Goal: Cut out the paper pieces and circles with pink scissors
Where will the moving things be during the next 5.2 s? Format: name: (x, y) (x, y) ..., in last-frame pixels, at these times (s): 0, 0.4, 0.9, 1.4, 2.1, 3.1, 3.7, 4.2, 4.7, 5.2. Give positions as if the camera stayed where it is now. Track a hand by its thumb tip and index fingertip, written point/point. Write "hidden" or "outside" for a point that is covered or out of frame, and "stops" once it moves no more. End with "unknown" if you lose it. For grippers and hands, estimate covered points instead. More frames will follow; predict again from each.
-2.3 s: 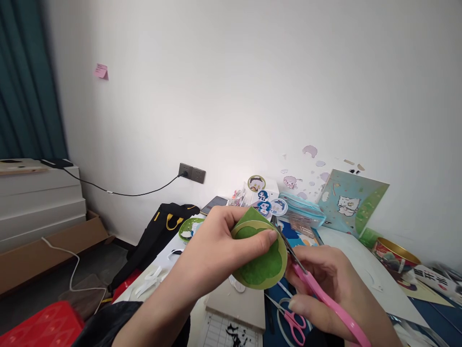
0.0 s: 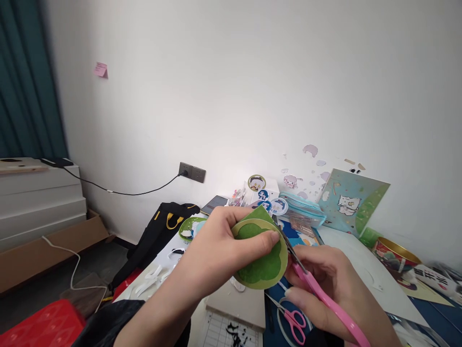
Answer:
right hand: (285, 295)/(300, 292) (281, 284)/(302, 295) (280, 278)/(306, 294) (285, 280)/(309, 294) (287, 293)/(310, 296) (287, 286)/(310, 299) (288, 283)/(317, 299) (293, 312)/(298, 296) (283, 294)/(299, 292) (289, 284)/(309, 297)

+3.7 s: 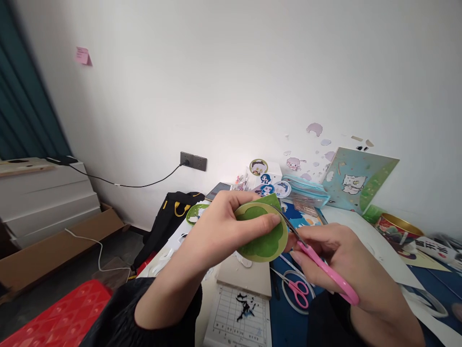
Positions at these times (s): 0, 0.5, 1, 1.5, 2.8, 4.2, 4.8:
right hand: (290, 258)/(318, 270) (295, 283)/(299, 269) (285, 267)/(301, 265) (291, 259)/(310, 269) (286, 269)/(295, 264) (293, 259)/(317, 267) (289, 277)/(308, 269)

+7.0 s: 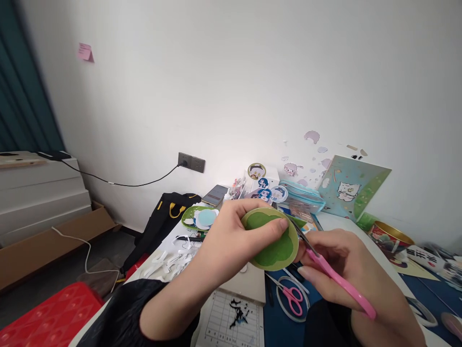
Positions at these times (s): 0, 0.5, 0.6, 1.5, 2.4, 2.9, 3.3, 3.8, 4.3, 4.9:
left hand: (290, 220)/(281, 235) (290, 228)/(278, 237) (289, 226)/(278, 238) (288, 229)/(277, 241) (285, 221)/(275, 234) (287, 228)/(277, 238) (286, 226)/(276, 237) (284, 230)/(277, 240) (286, 230)/(276, 239) (286, 223)/(275, 234)
right hand: (300, 272)/(311, 278) (292, 287)/(305, 277) (291, 282)/(308, 278) (290, 267)/(311, 279) (295, 278)/(314, 277) (293, 273)/(314, 278) (290, 263)/(314, 276) (289, 264)/(313, 279) (294, 268)/(311, 282) (291, 287)/(312, 277)

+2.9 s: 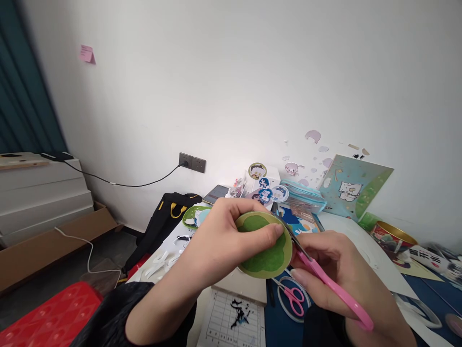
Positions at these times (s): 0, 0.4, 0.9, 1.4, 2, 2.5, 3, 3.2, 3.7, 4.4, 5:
right hand: (292, 275)/(313, 279) (289, 264)/(313, 277) (288, 265)/(312, 281) (293, 269)/(310, 284) (289, 289)/(311, 279) (286, 290)/(306, 278) (289, 271)/(308, 278) (290, 266)/(313, 278) (292, 267)/(316, 281) (287, 272)/(304, 277) (287, 263)/(307, 275)

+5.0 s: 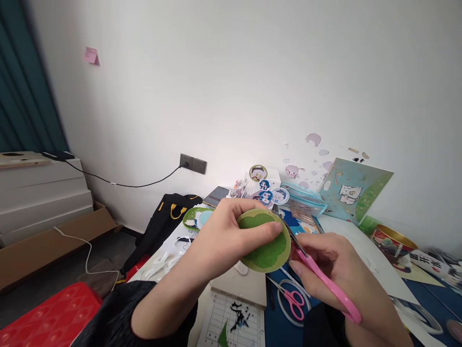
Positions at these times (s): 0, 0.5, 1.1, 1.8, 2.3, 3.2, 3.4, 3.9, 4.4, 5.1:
large pink scissors: (311, 264) (312, 265) (313, 263) (313, 266) (323, 264) (318, 272) (317, 271) (314, 268) (309, 247) (306, 262)
left hand: (285, 225)/(278, 236) (285, 227)/(277, 237) (285, 220)/(276, 232) (287, 226)/(279, 237) (288, 222)/(279, 236) (288, 232)/(278, 242) (287, 231)/(277, 241) (287, 231)/(275, 242) (289, 218)/(282, 233) (283, 215)/(278, 229)
right hand: (287, 265)/(307, 276) (292, 265)/(304, 283) (290, 264)/(311, 274) (285, 273)/(304, 277) (299, 286)/(310, 271) (293, 280)/(320, 282) (291, 275)/(316, 281) (290, 273)/(313, 282) (278, 249)/(292, 254) (285, 284)/(298, 272)

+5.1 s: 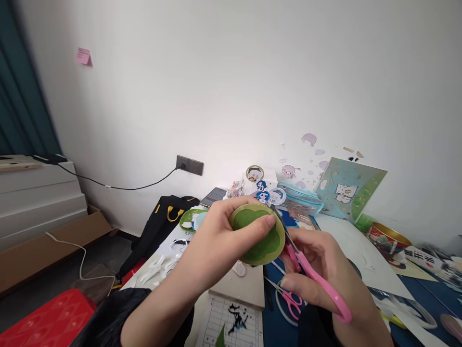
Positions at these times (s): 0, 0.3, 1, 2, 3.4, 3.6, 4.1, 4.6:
green paper circle: (257, 234) (258, 237) (258, 241) (259, 240) (262, 247) (262, 249) (260, 251) (260, 243)
large pink scissors: (302, 262) (307, 265) (308, 267) (308, 265) (311, 269) (312, 270) (312, 269) (310, 266)
left hand: (279, 216)/(274, 231) (280, 220)/(273, 236) (279, 225)/(269, 241) (280, 222)/(272, 234) (284, 229)/(273, 242) (286, 231)/(274, 241) (284, 235)/(271, 244) (283, 227)/(271, 236)
right hand: (281, 286)/(294, 273) (282, 290)/(303, 278) (285, 269)/(309, 279) (284, 267)/(301, 281) (287, 271)/(308, 282) (287, 269)/(309, 284) (286, 269)/(295, 287) (288, 268)/(303, 284)

